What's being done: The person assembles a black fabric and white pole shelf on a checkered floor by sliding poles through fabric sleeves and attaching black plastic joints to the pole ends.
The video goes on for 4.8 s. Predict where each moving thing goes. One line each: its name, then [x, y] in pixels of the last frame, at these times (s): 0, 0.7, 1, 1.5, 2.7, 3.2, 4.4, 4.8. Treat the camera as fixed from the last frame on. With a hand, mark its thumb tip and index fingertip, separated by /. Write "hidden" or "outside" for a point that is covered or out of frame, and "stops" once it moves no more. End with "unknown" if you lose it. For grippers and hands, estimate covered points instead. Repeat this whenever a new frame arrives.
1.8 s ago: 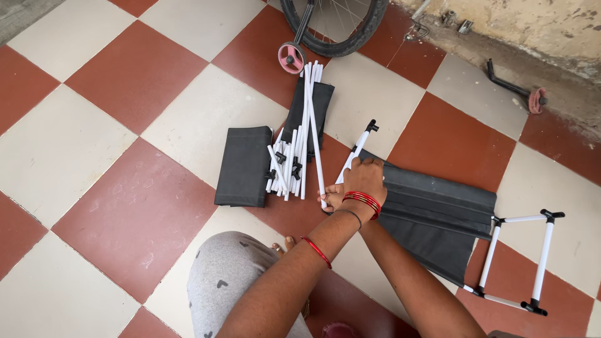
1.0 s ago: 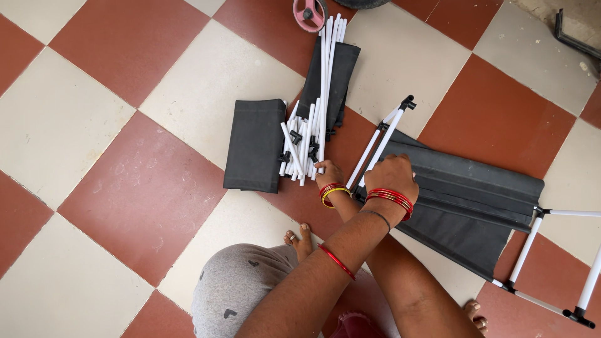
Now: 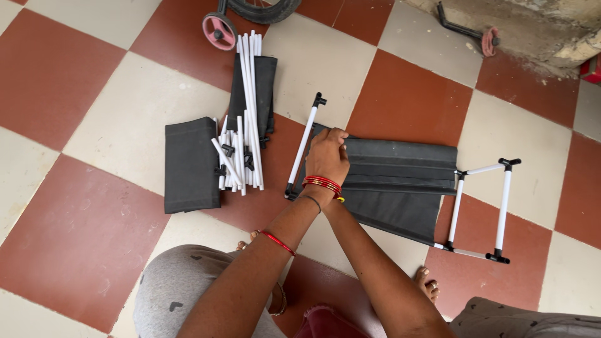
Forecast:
black fabric sheet: [394, 166] [391, 161] [394, 160] [390, 162] [410, 159] [439, 231] [410, 191] [404, 167]
left hand: [341, 147]/[344, 137] [350, 172]/[354, 165] [353, 175]/[355, 168] [354, 169]/[356, 166] [342, 165]/[316, 148] [366, 171]/[348, 166] [353, 148]/[348, 145] [340, 142]/[326, 121]
right hand: [322, 144]/[316, 138] [366, 206]/[366, 193] [368, 201]/[366, 189] [378, 171]/[377, 169] [458, 181]/[454, 176] [461, 188]/[456, 166] [501, 163]/[512, 154] [477, 175]/[500, 151]

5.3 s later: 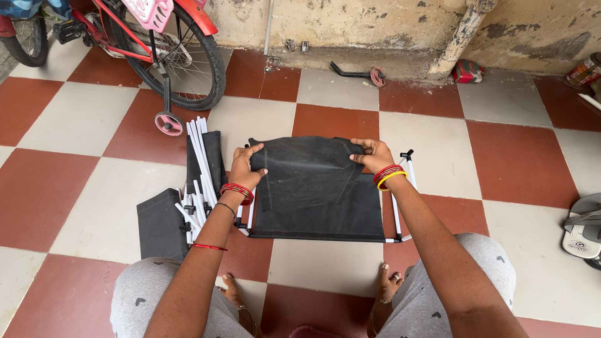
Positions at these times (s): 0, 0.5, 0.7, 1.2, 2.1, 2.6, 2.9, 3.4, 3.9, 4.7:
black fabric sheet: [306, 171] [307, 169] [305, 169] [309, 176] [310, 164] [311, 176] [312, 174] [312, 156] [306, 153] [257, 162]
left hand: [267, 172]/[263, 146] [261, 159]/[254, 151] [261, 153]/[257, 150] [272, 180]/[260, 155] [267, 181]/[259, 175] [269, 163]/[246, 148] [279, 188]/[269, 152] [269, 164]/[267, 156] [258, 158]/[260, 156] [240, 181]/[227, 164]
right hand: [354, 155]/[352, 139] [352, 151]/[367, 142] [350, 145]/[350, 142] [353, 159]/[360, 160] [355, 159]/[363, 141] [355, 150]/[358, 141] [354, 167]/[349, 144] [357, 158]/[359, 151] [364, 153]/[359, 147] [306, 169]/[302, 157]

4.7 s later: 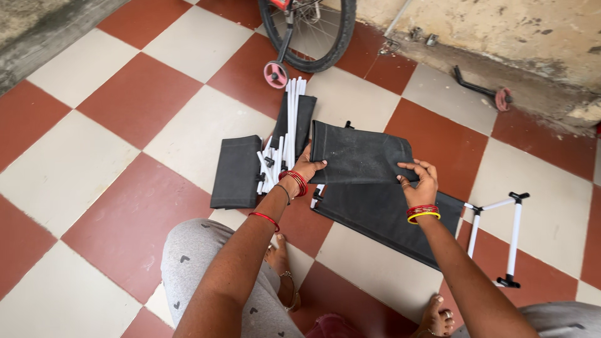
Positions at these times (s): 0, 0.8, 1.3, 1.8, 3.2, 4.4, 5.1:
black fabric sheet: [361, 155] [233, 122] [231, 154] [236, 166] [236, 158] stops
white pole shelf frame with black fabric: [387, 216] [383, 194] [366, 186] [364, 185] [433, 216] [450, 209] [452, 209]
short white pole: [332, 147] [332, 147] [332, 147] [332, 147] [364, 179] [373, 172] [371, 174]
black plastic joint: hidden hidden hidden hidden [358, 220] [372, 219] [376, 219]
left hand: [326, 162]/[319, 141] [229, 144]/[217, 142] [236, 170]/[221, 177] [249, 180]/[229, 205] [354, 209]/[350, 204] [366, 198]/[365, 208] [370, 194]/[369, 203]
right hand: [399, 178]/[401, 165] [312, 194]/[324, 183] [313, 192]/[320, 186] [314, 191]/[321, 183] [353, 226]/[364, 216] [363, 220]/[371, 209] [373, 220]/[379, 204]

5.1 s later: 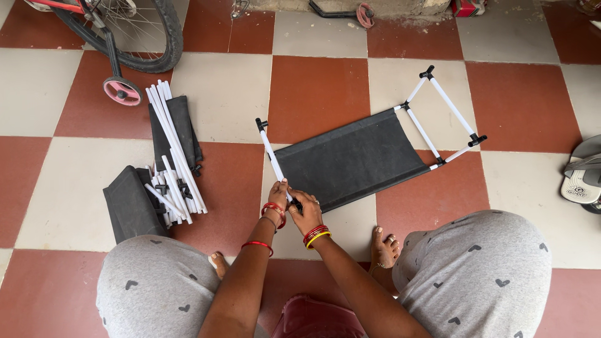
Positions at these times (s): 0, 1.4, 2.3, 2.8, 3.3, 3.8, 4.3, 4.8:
short white pole: [273, 161] [267, 181] stops
left hand: [285, 178]/[290, 186] [281, 215]/[271, 217] [281, 213]/[271, 214] [275, 210]/[285, 211] [283, 211]/[275, 211] [276, 212]/[282, 209] [270, 213]/[274, 214] [267, 211]/[276, 219]
right hand: [293, 206]/[291, 188] [292, 221]/[294, 219] [292, 217]/[294, 217] stops

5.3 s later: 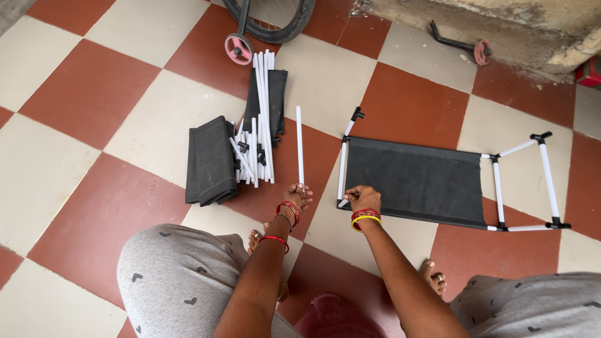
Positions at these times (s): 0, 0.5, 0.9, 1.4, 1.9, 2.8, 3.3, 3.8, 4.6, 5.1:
white pole shelf frame with black fabric: [413, 182] [405, 177] [400, 171] [402, 173] [408, 177] [415, 182] stops
short white pole: [300, 147] [254, 147] stops
left hand: [302, 184]/[307, 189] [262, 172]/[265, 179] [257, 173]/[260, 176] [258, 185]/[260, 186] [279, 185]/[281, 184] [339, 193]/[326, 192] [333, 197]/[333, 193] [337, 197]/[337, 189] [328, 202]/[340, 203] [343, 204]/[335, 198]
right hand: [346, 194]/[348, 193] [345, 192]/[346, 189] [345, 191]/[347, 189] [345, 191]/[346, 189] [342, 191]/[343, 189] [340, 213]/[335, 205] [335, 233]/[328, 218] [336, 236]/[332, 222] [339, 239]/[335, 222] [336, 230]/[343, 207]

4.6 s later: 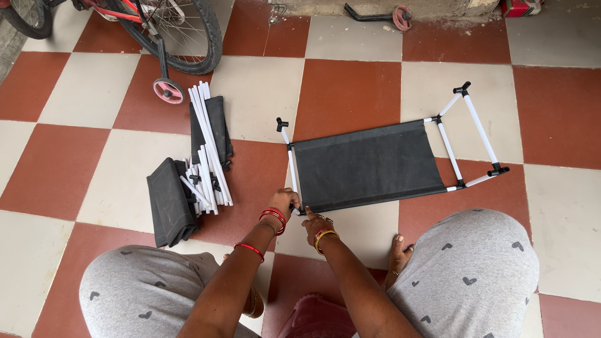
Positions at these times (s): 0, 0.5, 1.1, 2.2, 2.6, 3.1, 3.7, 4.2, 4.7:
white pole shelf frame with black fabric: [367, 165] [366, 165] [364, 165] [345, 168] [338, 165] [327, 162] [330, 162] [348, 164] [351, 166]
black plastic joint: [293, 207] [293, 205] [294, 204] [252, 181] [227, 191] [222, 196] stops
left hand: [285, 210]/[295, 207] [297, 207]/[288, 205] [288, 207]/[291, 201] [247, 183]/[247, 186] [225, 195]/[227, 197] [223, 202]/[228, 202] [244, 199]/[246, 199] [296, 197]/[297, 207] [300, 209]/[297, 212]
right hand: [310, 240]/[304, 225] [305, 233]/[307, 209] [293, 219]/[297, 202] [292, 207]/[287, 208] [292, 207]/[290, 209] [289, 208]/[288, 210] [288, 207]/[288, 206] [301, 204]/[297, 202] [301, 173]/[299, 173]

